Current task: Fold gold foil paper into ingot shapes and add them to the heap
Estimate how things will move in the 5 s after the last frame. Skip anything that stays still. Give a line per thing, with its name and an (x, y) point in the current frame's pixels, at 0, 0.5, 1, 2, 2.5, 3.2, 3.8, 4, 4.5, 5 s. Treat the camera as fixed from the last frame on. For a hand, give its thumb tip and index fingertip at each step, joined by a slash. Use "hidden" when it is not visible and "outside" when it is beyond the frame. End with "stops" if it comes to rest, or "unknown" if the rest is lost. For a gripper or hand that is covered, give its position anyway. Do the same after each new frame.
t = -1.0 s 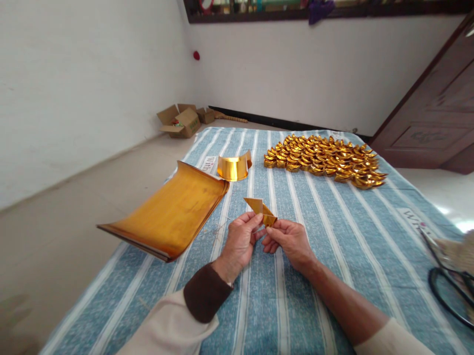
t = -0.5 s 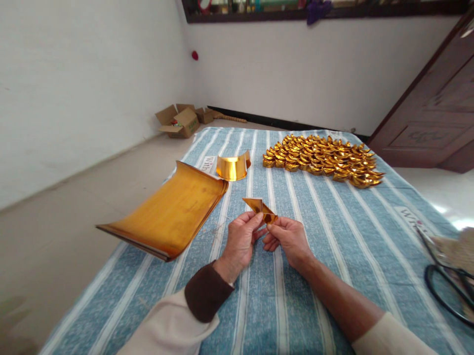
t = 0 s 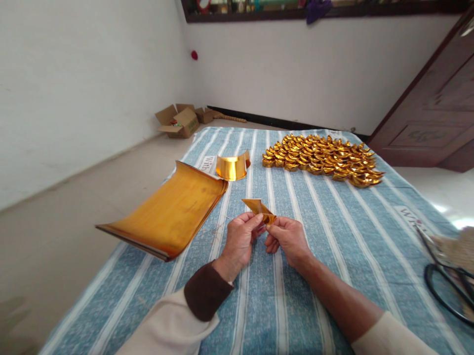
small folded gold foil piece: (261, 210) (260, 211) (260, 211) (259, 211) (276, 226) (272, 239) (270, 239) (269, 232) stops
left hand: (266, 216)/(263, 218) (264, 215)/(261, 217) (265, 216)/(262, 218) (262, 215)/(261, 218) (270, 230)/(275, 222) (264, 236)/(274, 233) (267, 236)/(274, 224) (264, 238)/(267, 214) (265, 239)/(266, 213) (266, 233)/(268, 217)
right hand: (265, 226)/(270, 233) (263, 224)/(267, 233) (265, 222)/(271, 233) (264, 226)/(269, 234) (279, 226)/(272, 223) (278, 238)/(278, 249) (276, 240)/(270, 243) (274, 240)/(269, 241) (272, 234)/(271, 239) (269, 233)/(272, 237)

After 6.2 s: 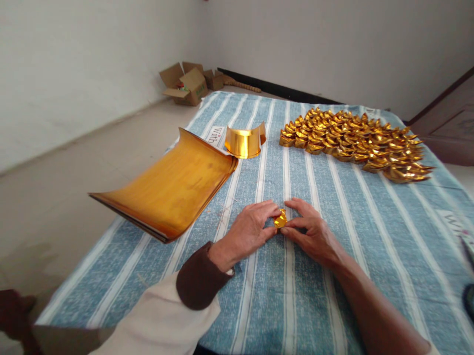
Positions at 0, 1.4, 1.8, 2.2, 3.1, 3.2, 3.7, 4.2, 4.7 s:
left hand: (278, 227)/(282, 218) (277, 226)/(283, 217) (278, 227)/(284, 219) (277, 226)/(285, 218) (277, 226)/(284, 218) (276, 226)/(283, 218) (272, 224)/(282, 218) (277, 217)/(282, 218) (279, 216)/(281, 215)
right hand: (282, 229)/(279, 230) (279, 218)/(283, 229) (279, 225)/(275, 224) (277, 230)/(275, 233) (279, 222)/(285, 230) stops

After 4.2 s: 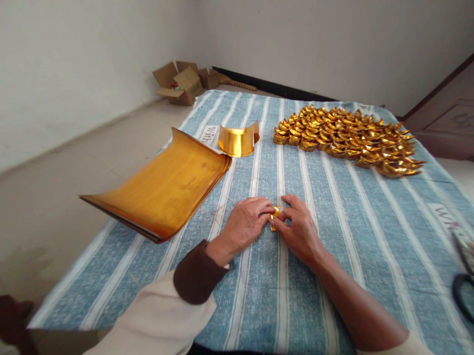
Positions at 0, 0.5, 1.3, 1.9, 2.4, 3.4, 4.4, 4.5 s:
left hand: (271, 214)/(275, 216) (272, 214)/(275, 213) (272, 214)/(276, 213) (272, 214)/(277, 214) (272, 214)/(276, 214) (273, 213)/(275, 214) (265, 207)/(269, 206) (266, 207)/(269, 209)
right hand: (273, 218)/(278, 226) (274, 219)/(277, 222) (282, 223)/(276, 224) (286, 220)/(282, 226) (286, 221)/(281, 228) (277, 224)/(273, 225) (276, 219)/(275, 222) (274, 220)/(275, 224)

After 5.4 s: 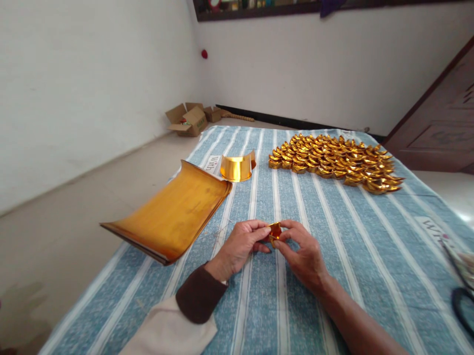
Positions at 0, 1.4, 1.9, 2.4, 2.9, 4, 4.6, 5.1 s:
small folded gold foil piece: (275, 233) (277, 230) (278, 231) (275, 229) (277, 231) (267, 227) (260, 217) (259, 222)
black-handled scissors: (466, 286) (466, 286) (466, 286) (466, 286) (466, 286) (466, 286) (471, 290) (437, 300)
left hand: (275, 230)/(275, 232) (278, 231)/(277, 233) (279, 232)/(280, 233) (274, 228)/(275, 227) (275, 232)/(277, 229) (265, 227)/(265, 225) (257, 219)/(256, 215) (259, 222)/(259, 220)
right hand: (277, 239)/(278, 244) (280, 234)/(279, 241) (278, 236)/(276, 242) (282, 233)/(283, 237) (282, 233)/(282, 239) (299, 231)/(299, 231) (461, 299)/(458, 286) unknown

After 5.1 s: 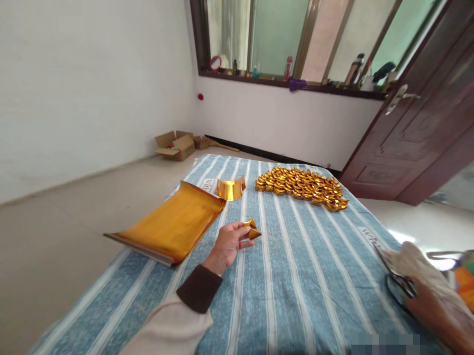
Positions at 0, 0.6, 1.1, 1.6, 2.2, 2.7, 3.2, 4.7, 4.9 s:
small folded gold foil piece: (252, 229) (258, 235) (260, 238) (262, 240) stops
black-handled scissors: (374, 279) (342, 288) (308, 277) (306, 279) (305, 281) (306, 282) (309, 284) (307, 282) (305, 280)
left hand: (252, 229)/(251, 227) (257, 235)/(257, 233) (259, 237)/(259, 236) (262, 240)/(262, 238) (263, 241)/(262, 240) stops

